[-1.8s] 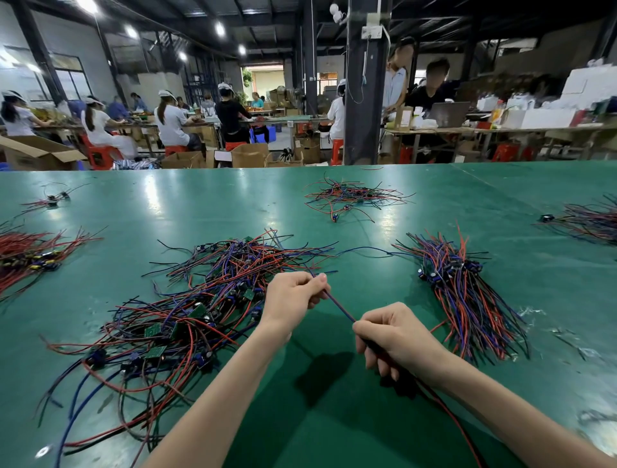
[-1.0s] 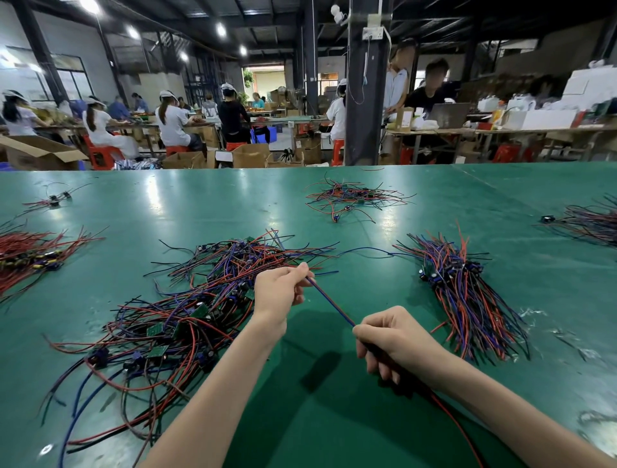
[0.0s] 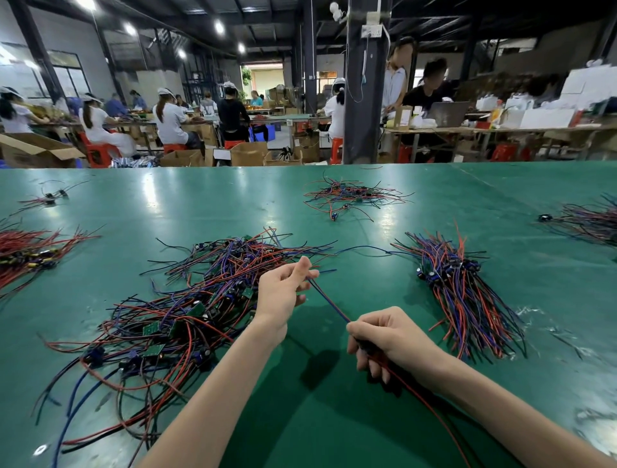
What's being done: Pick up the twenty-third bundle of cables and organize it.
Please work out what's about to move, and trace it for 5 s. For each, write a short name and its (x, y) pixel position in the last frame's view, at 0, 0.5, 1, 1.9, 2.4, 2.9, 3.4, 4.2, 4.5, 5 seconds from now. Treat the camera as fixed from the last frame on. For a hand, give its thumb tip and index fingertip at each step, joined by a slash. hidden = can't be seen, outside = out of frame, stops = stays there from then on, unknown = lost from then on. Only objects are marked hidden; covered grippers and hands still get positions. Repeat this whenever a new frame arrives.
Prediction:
red, black and blue cable bundle with small circuit board: (367, 345) (368, 338) (367, 349) (369, 350) (368, 350) (369, 337) (378, 305) (349, 287) stops
left hand: (306, 256)/(315, 267) (341, 283)/(347, 293) (306, 268)/(310, 275) (310, 262)/(302, 274) (309, 260)/(301, 272) (302, 261)/(307, 265) (381, 319)/(380, 322) (359, 298)/(364, 295) (357, 299)/(361, 296) (355, 302)/(361, 294)
right hand: (347, 328)/(350, 351) (352, 319)/(353, 344) (347, 331)/(350, 356) (347, 333)/(354, 357) (347, 333)/(353, 358) (349, 319)/(350, 341) (367, 285)/(353, 288) (351, 314)/(358, 322) (349, 315)/(350, 328) (350, 311)/(352, 318)

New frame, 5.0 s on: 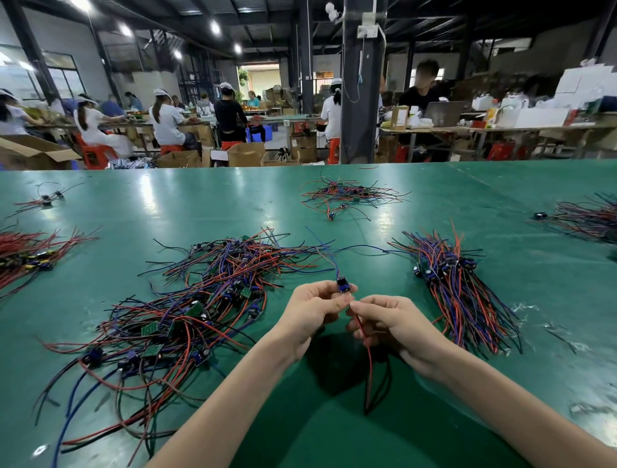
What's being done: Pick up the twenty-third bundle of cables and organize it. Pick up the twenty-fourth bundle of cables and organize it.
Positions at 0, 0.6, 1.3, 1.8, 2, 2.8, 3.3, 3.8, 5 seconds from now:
red, black and blue cable bundle with small circuit board: (343, 286) (329, 279) (307, 272) (318, 269) (344, 283) (321, 278) (352, 285) (445, 275) hidden
left hand: (352, 300)/(358, 291) (336, 289)/(337, 280) (316, 278)/(316, 274) (329, 279)/(327, 269) (353, 298)/(355, 287) (329, 286)/(329, 278) (363, 295)/(362, 289) (359, 289)/(361, 289) (221, 235)/(217, 235)
right hand: (347, 309)/(349, 315) (342, 326)/(349, 331) (338, 344)/(342, 342) (336, 318)/(341, 333) (344, 315)/(351, 327) (339, 349)/(340, 344) (356, 310)/(357, 315) (446, 278)/(445, 278) (376, 298)/(378, 293)

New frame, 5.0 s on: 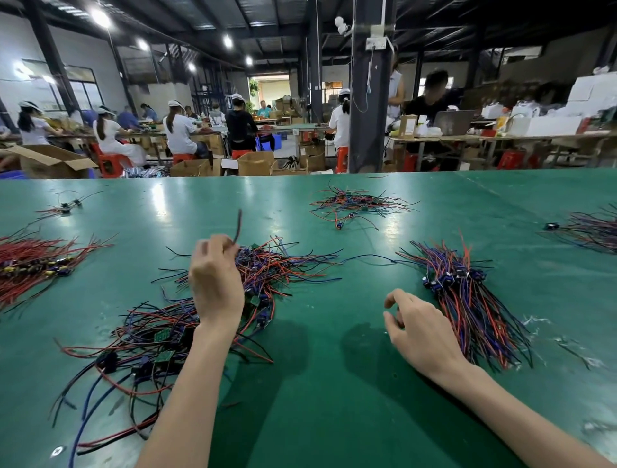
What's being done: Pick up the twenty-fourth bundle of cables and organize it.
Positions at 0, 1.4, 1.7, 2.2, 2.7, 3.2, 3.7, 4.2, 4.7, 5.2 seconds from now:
red, black and blue cable bundle with small circuit board: (231, 249) (360, 316) (362, 322) (370, 324) (375, 330) (369, 337) stops
left hand: (232, 244)/(229, 244) (356, 288)/(360, 286) (357, 292)/(363, 292) (360, 299)/(364, 299) (345, 285)/(348, 294) (318, 270)/(319, 275) (315, 270)/(312, 275) (311, 265)/(312, 275) (308, 263)/(311, 272) (308, 265)/(308, 272)
right hand: (384, 309)/(386, 303) (361, 320)/(336, 316) (354, 308)/(342, 327) (361, 308)/(351, 325) (360, 316)/(357, 344) (355, 324)/(355, 351) stops

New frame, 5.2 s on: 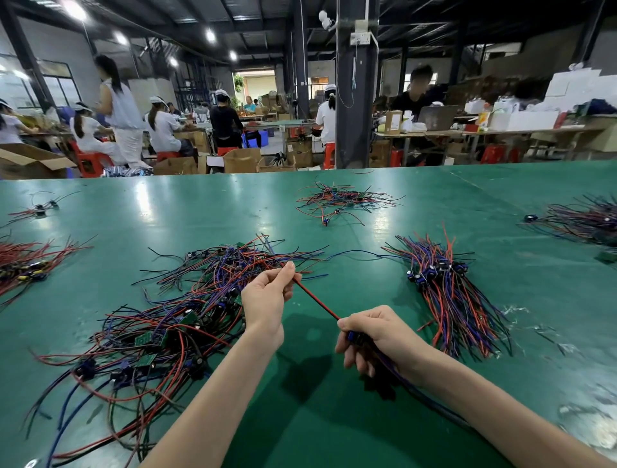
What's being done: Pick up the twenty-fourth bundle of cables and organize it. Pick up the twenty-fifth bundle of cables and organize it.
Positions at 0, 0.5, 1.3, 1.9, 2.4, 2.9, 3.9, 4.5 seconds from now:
red, black and blue cable bundle with small circuit board: (353, 337) (365, 300) (339, 294) (291, 273) (290, 270) (328, 284) (440, 281) hidden
left hand: (292, 263)/(293, 270) (372, 308)/(375, 314) (351, 306)/(347, 298) (304, 277)/(300, 271) (302, 273)/(297, 271) (342, 293)/(338, 284) (329, 295)/(328, 278) (249, 287)/(230, 285)
right hand: (338, 323)/(338, 351) (361, 281)/(342, 289) (341, 319)/(338, 330) (335, 328)/(327, 339) (329, 326)/(326, 335) (335, 322)/(339, 335) (441, 279)/(456, 289) (371, 304)/(374, 308)

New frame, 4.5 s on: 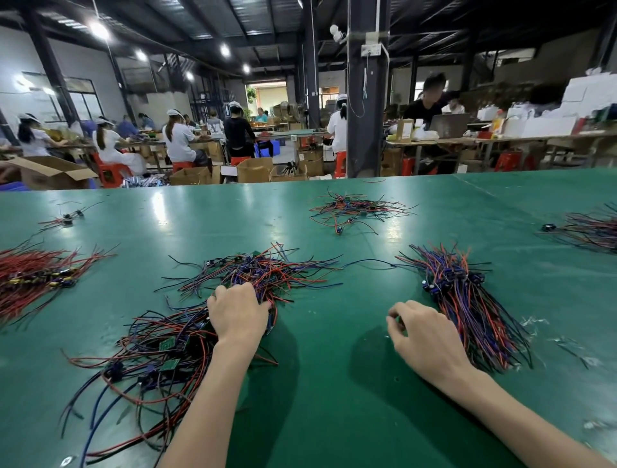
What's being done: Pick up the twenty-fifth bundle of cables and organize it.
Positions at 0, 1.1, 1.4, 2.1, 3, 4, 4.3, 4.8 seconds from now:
red, black and blue cable bundle with small circuit board: hidden (372, 323) (378, 330) (374, 343) (379, 343) (377, 348) (376, 340) (375, 342)
left hand: (267, 295)/(248, 292) (369, 316)/(371, 318) (374, 314)/(373, 321) (361, 307)/(361, 308) (367, 309)/(364, 312) (315, 274)/(314, 272) (365, 309)/(369, 311) (364, 308)/(366, 308)
right hand: (387, 314)/(390, 317) (376, 303)/(381, 325) (369, 308)/(373, 325) (359, 324)/(362, 340) (368, 330)/(367, 348) (363, 335)/(359, 350) (364, 322)/(364, 343) (365, 325)/(362, 343)

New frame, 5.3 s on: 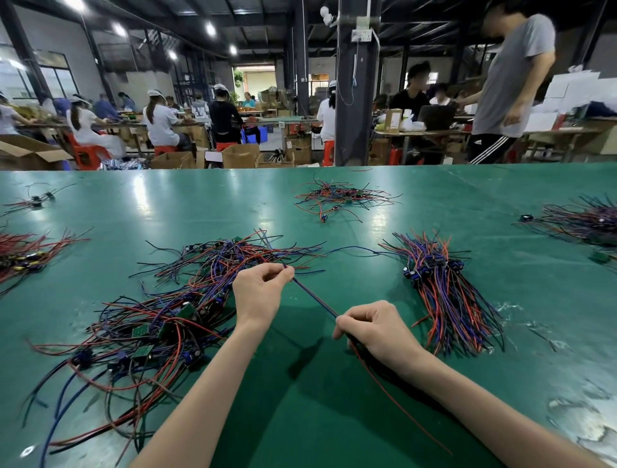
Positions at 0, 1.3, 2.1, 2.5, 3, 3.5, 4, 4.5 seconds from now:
red, black and blue cable bundle with small circuit board: (352, 337) (346, 346) (349, 348) (349, 349) (348, 351) (346, 349) (352, 335) (349, 340)
left hand: (294, 268)/(293, 268) (293, 262)/(297, 261) (293, 260)/(297, 260) (294, 261)/(297, 263) (295, 264)/(299, 265) (309, 268)/(305, 272) (347, 303)/(348, 309) (287, 269)/(291, 273)
right hand: (338, 323)/(336, 340) (326, 335)/(330, 352) (327, 335)/(331, 356) (328, 336)/(332, 358) (327, 339)/(331, 360) (329, 335)/(331, 356) (338, 319)/(349, 341) (333, 328)/(331, 346)

